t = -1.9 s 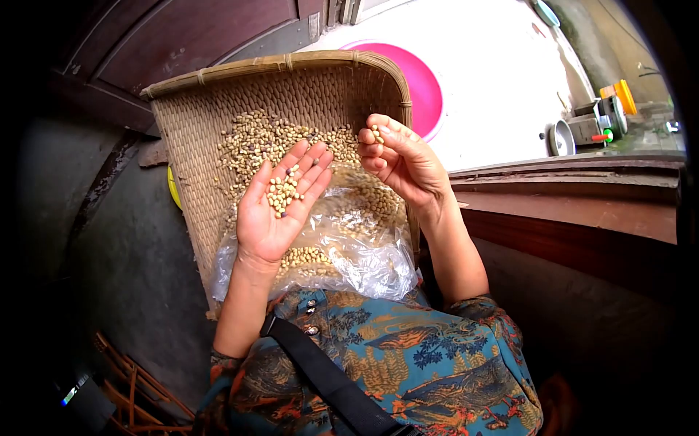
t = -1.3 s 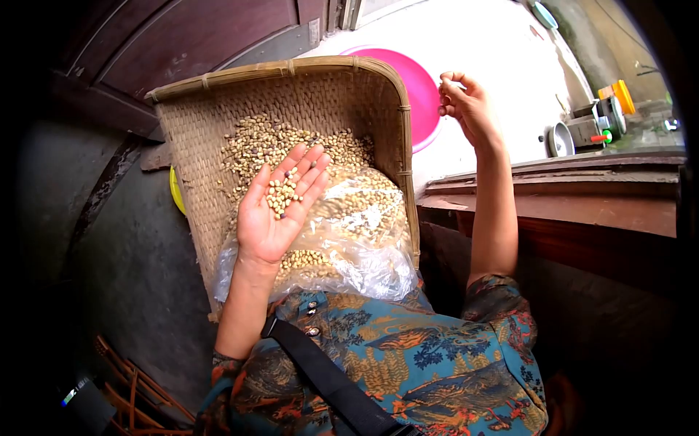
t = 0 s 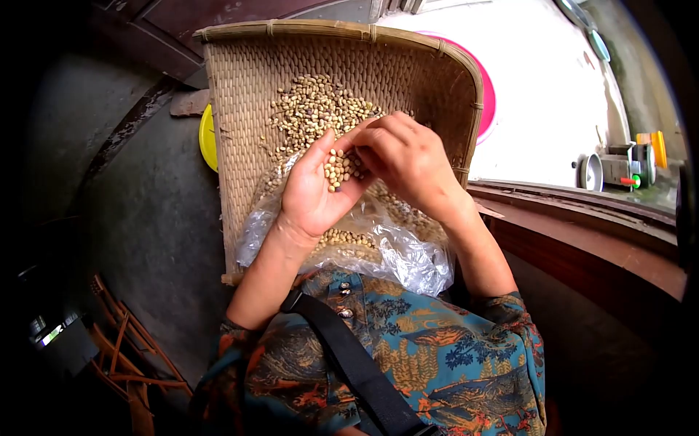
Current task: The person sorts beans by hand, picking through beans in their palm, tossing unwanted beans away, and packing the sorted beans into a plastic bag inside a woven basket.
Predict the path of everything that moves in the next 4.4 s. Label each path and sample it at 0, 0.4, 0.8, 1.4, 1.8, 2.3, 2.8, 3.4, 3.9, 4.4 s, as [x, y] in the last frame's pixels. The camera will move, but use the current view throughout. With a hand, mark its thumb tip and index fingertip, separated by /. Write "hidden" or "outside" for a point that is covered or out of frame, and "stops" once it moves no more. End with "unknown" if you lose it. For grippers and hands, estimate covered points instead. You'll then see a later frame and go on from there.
left hand: [320, 130]/[365, 123] [326, 123]/[373, 114] [326, 130]/[373, 122] [335, 136]/[373, 130] [328, 130]/[370, 128] [317, 132]/[349, 129] [329, 128]/[371, 120] [320, 123]/[363, 112] [326, 127]/[369, 120] [325, 127]/[368, 115]
right hand: [367, 152]/[367, 140] [476, 114]/[478, 99] [366, 170]/[360, 150] [363, 170]/[358, 157] [389, 140]/[378, 136] [426, 105]/[371, 109] [367, 164]/[365, 149] [492, 89]/[496, 67] [357, 162]/[353, 149] [353, 177]/[348, 148]

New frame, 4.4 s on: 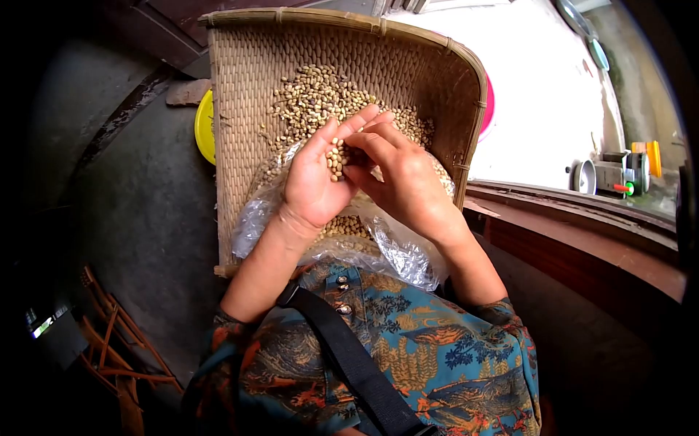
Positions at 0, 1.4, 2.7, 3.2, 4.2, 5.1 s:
handful of beans: [337, 158] hidden [324, 155] [333, 161] hidden hidden
left hand: [332, 116]/[374, 107] [325, 128]/[354, 110] [311, 119]/[351, 105] [317, 117]/[367, 109] [323, 121]/[358, 110] [316, 127]/[348, 129]
right hand: [358, 168]/[355, 137] [398, 108]/[357, 112] [531, 88]/[512, 79] [351, 173]/[347, 147] [389, 110]/[352, 117] [380, 154]/[347, 124]

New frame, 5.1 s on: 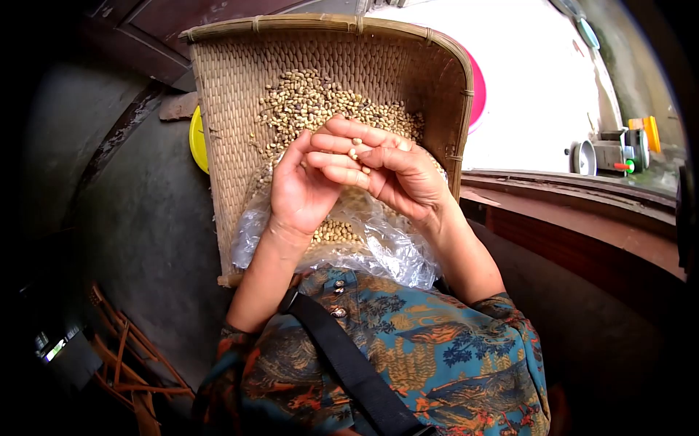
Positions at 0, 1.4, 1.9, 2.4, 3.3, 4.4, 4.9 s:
handful of beans: hidden [321, 162] [323, 159] [322, 161] [325, 157] [331, 163] [336, 161]
left hand: [301, 132]/[333, 131] [299, 137]/[319, 134] [306, 137]/[331, 128] [302, 136]/[330, 127] [307, 135]/[339, 124] [306, 127]/[357, 118] [306, 129]/[360, 119]
right hand: [365, 154]/[330, 126] [370, 144]/[341, 113] [389, 114]/[355, 99] [427, 91]/[359, 90] [463, 109]/[433, 65] [355, 170]/[358, 157] [371, 160]/[372, 144]

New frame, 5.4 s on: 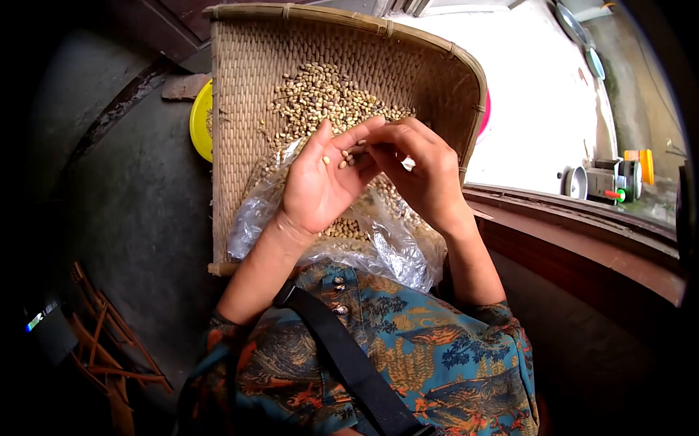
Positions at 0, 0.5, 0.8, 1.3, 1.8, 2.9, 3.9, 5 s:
left hand: [321, 118]/[378, 119] [329, 122]/[382, 124] [333, 129]/[375, 130] [320, 118]/[373, 117] [326, 126]/[375, 126] [328, 138]/[377, 135] [328, 146]/[356, 141] [325, 149]/[355, 143]
right hand: [378, 154]/[378, 141] [357, 173]/[350, 152] [361, 164]/[357, 151] [416, 119]/[421, 97] [355, 162]/[351, 148] [355, 184]/[353, 170] [409, 130]/[407, 130] [401, 112]/[402, 105]

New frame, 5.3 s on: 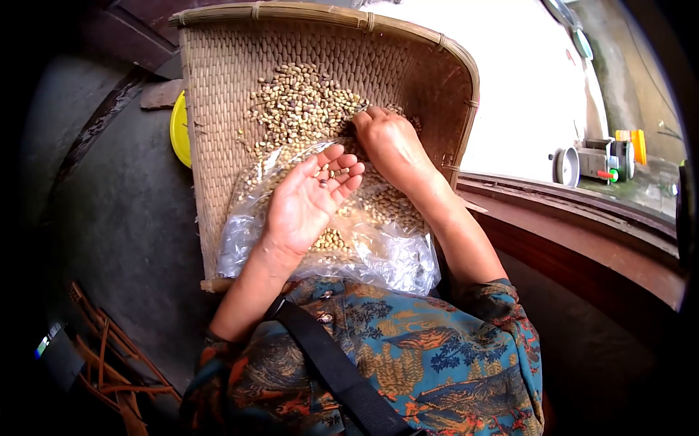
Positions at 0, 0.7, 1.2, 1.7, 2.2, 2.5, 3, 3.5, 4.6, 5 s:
left hand: [310, 158]/[338, 149] [311, 159]/[338, 149] [311, 158]/[340, 149] [312, 158]/[341, 150] [313, 158]/[341, 151] [315, 159]/[342, 155] [317, 162]/[340, 162] [319, 162]/[344, 162] [315, 159]/[346, 155] [294, 136]/[350, 130]
right hand: [368, 135]/[367, 129] [463, 127]/[462, 114] [413, 129]/[413, 124] [408, 113]/[408, 106] [375, 97]/[372, 69] [368, 137]/[364, 124] [319, 126]/[321, 115] [349, 121]/[338, 123] [517, 132]/[522, 123] [422, 165]/[428, 145]

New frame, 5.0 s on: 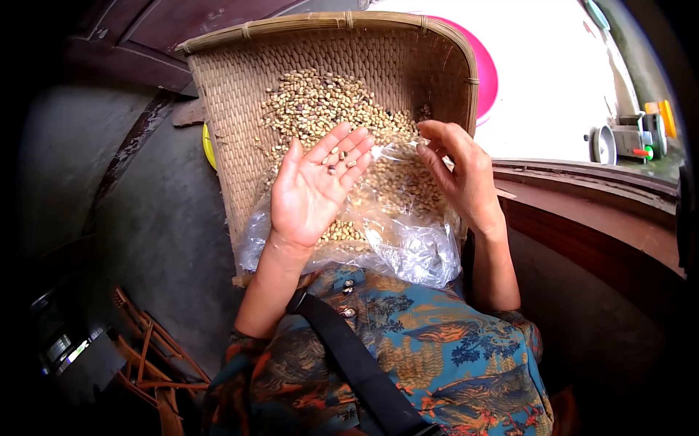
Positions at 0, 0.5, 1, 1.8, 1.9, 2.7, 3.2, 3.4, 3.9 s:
clear plastic bag of beans: [360, 218] [354, 205] [343, 216] [361, 215] stops
handful of beans: hidden hidden hidden [306, 223] [299, 224] [259, 172] [322, 136] [330, 142] [327, 148]
left hand: [295, 137]/[348, 124] [276, 178]/[301, 166] [383, 212]/[378, 205] [295, 193]/[315, 201] [290, 203]/[307, 211] [237, 132]/[265, 120] [301, 97]/[348, 78] [307, 100]/[358, 85] [293, 108]/[351, 93]
right hand: [423, 150]/[426, 128] [391, 237]/[392, 216] [406, 266]/[412, 261] [401, 168]/[384, 142] [386, 131]/[379, 118] [377, 87]/[365, 81] [445, 97]/[430, 87] [460, 95]/[448, 82] [390, 140]/[388, 120]

